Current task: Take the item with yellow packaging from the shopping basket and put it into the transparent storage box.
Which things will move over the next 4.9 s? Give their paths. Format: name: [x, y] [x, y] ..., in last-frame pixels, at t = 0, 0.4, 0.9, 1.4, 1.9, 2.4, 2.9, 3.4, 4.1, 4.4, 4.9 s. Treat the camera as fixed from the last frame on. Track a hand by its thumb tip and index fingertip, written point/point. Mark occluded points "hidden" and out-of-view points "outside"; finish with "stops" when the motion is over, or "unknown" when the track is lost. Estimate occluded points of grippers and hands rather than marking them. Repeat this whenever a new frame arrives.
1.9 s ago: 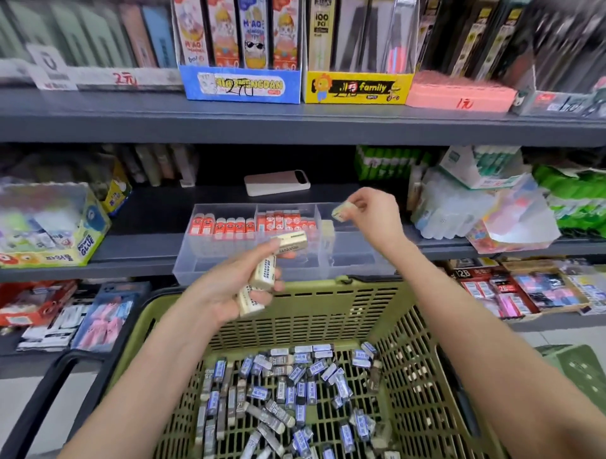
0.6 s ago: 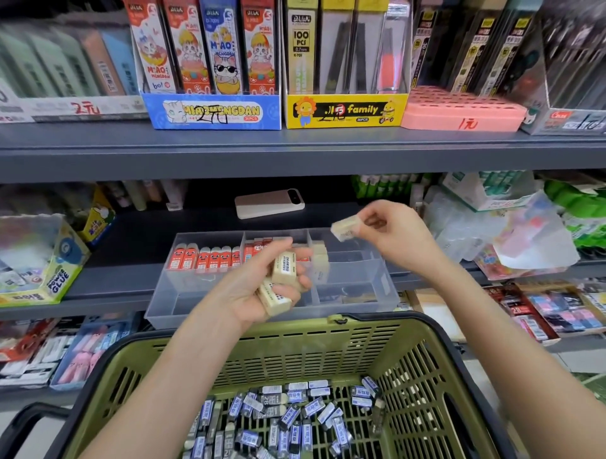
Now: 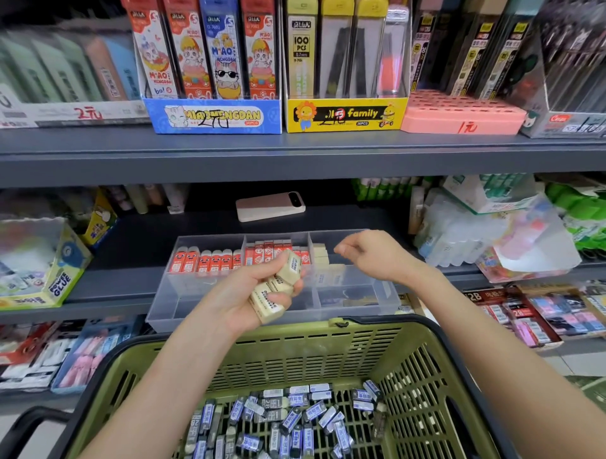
yellow-wrapped eraser: [289, 269] [314, 261] [339, 255] [335, 261] [335, 261] [335, 261] hidden hidden hidden hidden hidden
yellow-wrapped eraser: [266, 305] [281, 304] [262, 300] [273, 284] [355, 229] [334, 253] hidden hidden hidden hidden hidden
yellow-wrapped eraser: [278, 285] [297, 283] [278, 278] [269, 254] [270, 258] [275, 255] [305, 254] [334, 243] hidden hidden hidden
left hand: [293, 261]/[300, 263] [311, 255]/[328, 261] [282, 275]/[290, 265] [262, 239]/[271, 239] [264, 239]/[263, 236] [287, 262]/[286, 240] [315, 266]/[310, 245] [310, 295]/[302, 289] [269, 358]/[268, 353] outside outside
right hand: [338, 246]/[344, 255] [317, 260]/[314, 258] [335, 252]/[334, 247] [306, 259]/[312, 292] [360, 223]/[359, 222] [339, 241]/[327, 240] [315, 252]/[311, 249] [334, 236]/[334, 233] [344, 334]/[339, 326] outside outside

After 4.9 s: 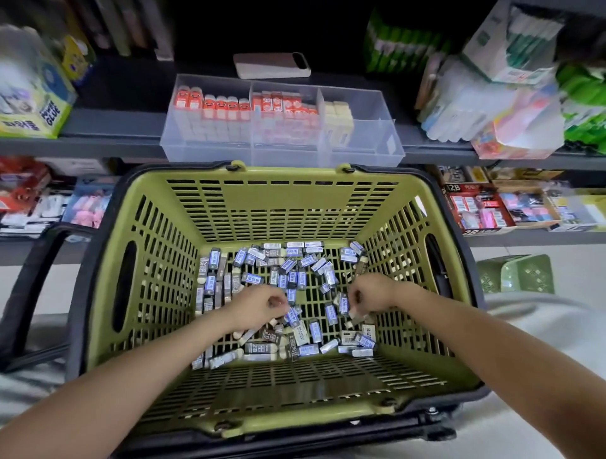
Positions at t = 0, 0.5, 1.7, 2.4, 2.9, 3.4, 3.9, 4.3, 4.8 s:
yellow-wrapped eraser: hidden hidden hidden hidden hidden hidden [284, 299] [281, 272] [271, 249]
yellow-wrapped eraser: hidden hidden hidden hidden hidden hidden hidden [258, 278] [246, 256]
bunch of yellow-wrapped erasers: hidden [287, 283] [278, 292] [281, 297] [281, 304] [274, 305] [275, 304] [267, 278] [257, 256]
left hand: [292, 306]/[290, 303] [300, 278]/[301, 279] [296, 265]/[300, 279] [297, 271]/[300, 285] [300, 283]/[300, 294] [295, 283]/[295, 298] [291, 266]/[304, 288] [280, 260]/[294, 262] [268, 240]/[280, 240]
right hand: [357, 311]/[353, 305] [345, 305]/[349, 293] [342, 336]/[340, 315] [338, 345]/[342, 329] [336, 343]/[341, 337] [332, 343]/[337, 331] [270, 290]/[275, 285] [287, 268]/[291, 249] [295, 341]/[296, 314]

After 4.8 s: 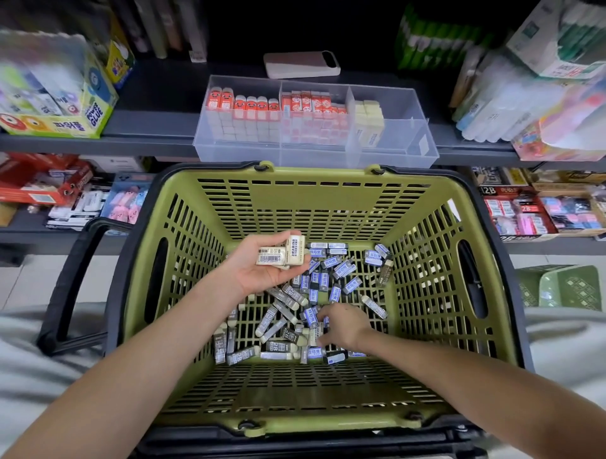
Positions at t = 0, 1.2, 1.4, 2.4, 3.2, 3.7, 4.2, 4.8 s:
yellow-wrapped eraser: [315, 334] [411, 96] [400, 116] hidden [390, 128] stops
yellow-wrapped eraser: [295, 249] [327, 111] [329, 109] [411, 68] [390, 119] hidden hidden hidden
yellow-wrapped eraser: hidden hidden hidden [343, 101] [354, 97] [383, 94] [389, 109] [389, 111]
yellow-wrapped eraser: [271, 256] [296, 129] [299, 125] [329, 121] [326, 129] [340, 127] [332, 113] [344, 108]
bunch of yellow-wrapped erasers: [281, 256] [309, 125] [312, 121] [332, 116] [332, 124] [346, 122] [329, 114] [342, 112]
left hand: [293, 240]/[304, 240] [325, 93]/[333, 102] [327, 90]/[334, 99] [352, 90]/[365, 100] [361, 84]/[355, 99] [378, 85]/[378, 110] [340, 90]/[346, 95] [351, 83]/[364, 95]
right hand: [316, 342]/[317, 315] [413, 92]/[408, 84] [397, 107]/[389, 105] [407, 72]/[411, 52] [397, 96]/[382, 103] [386, 79]/[378, 82] [393, 100]/[383, 100] [371, 79]/[361, 98]

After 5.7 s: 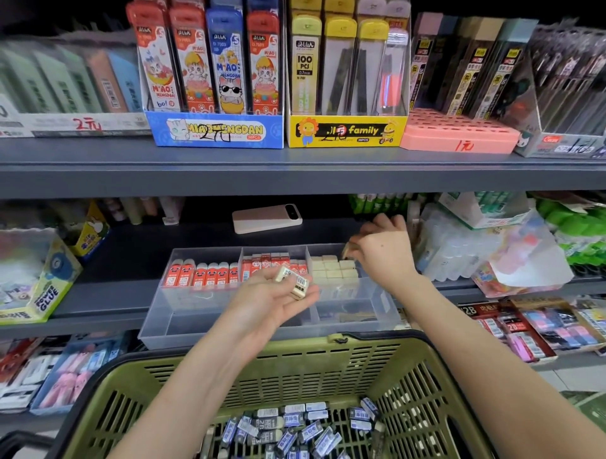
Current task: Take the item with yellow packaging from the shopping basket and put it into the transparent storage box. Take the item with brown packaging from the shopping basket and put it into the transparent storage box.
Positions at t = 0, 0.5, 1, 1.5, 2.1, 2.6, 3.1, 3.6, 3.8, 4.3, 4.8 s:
yellow-wrapped eraser: [348, 250] [346, 262] [347, 262] [345, 261] hidden hidden hidden hidden hidden hidden hidden
yellow-wrapped eraser: [293, 281] [300, 279] [304, 281] [317, 278] [349, 270] [364, 267] [363, 281] stops
left hand: [299, 283]/[296, 270] [301, 277]/[298, 265] [307, 281]/[305, 265] [321, 276]/[321, 262] [352, 263]/[350, 261] [359, 284]/[355, 262] [353, 281]/[351, 262] [214, 399]/[214, 395] [228, 456]/[235, 434] outside outside/[249, 455]
right hand: [356, 249]/[359, 250] [344, 249]/[345, 247] [354, 247]/[341, 250] [368, 253]/[339, 252] [359, 262]/[345, 246] [360, 262]/[354, 244] [365, 265]/[356, 254] [305, 441]/[302, 424] outside/[292, 435] outside/[283, 451] outside

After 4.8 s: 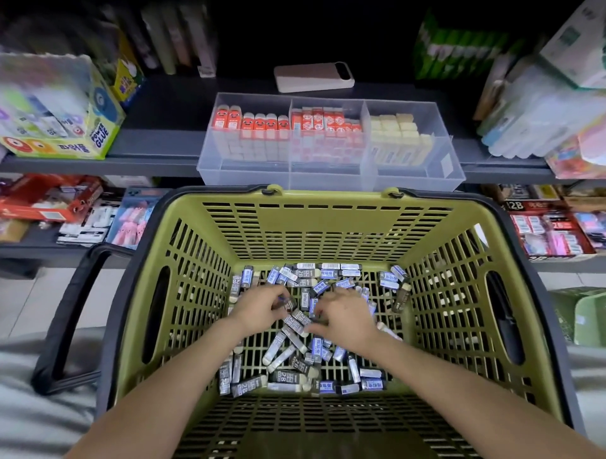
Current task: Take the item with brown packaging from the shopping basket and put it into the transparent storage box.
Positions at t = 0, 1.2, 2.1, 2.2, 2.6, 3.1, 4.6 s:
bunch of brown-wrapped erasers: [281, 302] [257, 300] [252, 275] [250, 271] [266, 278] [273, 284] [193, 184]
left hand: [288, 310]/[289, 295] [283, 262]/[279, 277] [270, 258]/[267, 258] [267, 255]/[267, 255] [271, 250]/[276, 257] [299, 274]/[290, 263] [203, 153]/[212, 153]
right hand: [302, 328]/[318, 317] [291, 287]/[306, 275] [301, 295]/[308, 275] [303, 292]/[310, 276] [288, 282]/[298, 268] [358, 286]/[354, 287] [285, 155]/[280, 158]

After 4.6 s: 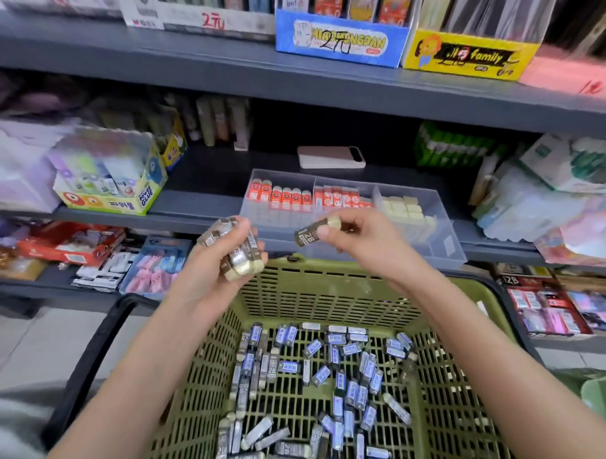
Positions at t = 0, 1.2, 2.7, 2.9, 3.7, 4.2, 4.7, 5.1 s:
bunch of brown-wrapped erasers: [235, 251] [199, 220] [197, 213] [199, 212] [197, 215] [202, 214] [199, 209] [203, 215]
brown-wrapped eraser: [317, 230] [250, 233] stops
brown-wrapped eraser: hidden hidden [215, 218] [215, 214] [277, 223] [273, 237] [267, 233] [261, 229]
brown-wrapped eraser: hidden hidden hidden hidden [210, 223] [215, 225] [209, 223] [270, 199]
left hand: [248, 227]/[252, 225] [197, 200]/[206, 200] [201, 184]/[204, 191] [200, 184]/[206, 192] [195, 188]/[202, 195] [204, 189]/[209, 195] [198, 186]/[213, 191] [184, 187]/[201, 193]
right hand: [314, 232]/[310, 233] [253, 236]/[254, 228] [266, 237]/[267, 234] [269, 231]/[263, 233] [273, 211]/[274, 209] [285, 224]/[275, 232] [200, 226]/[215, 239] [273, 187]/[274, 183]

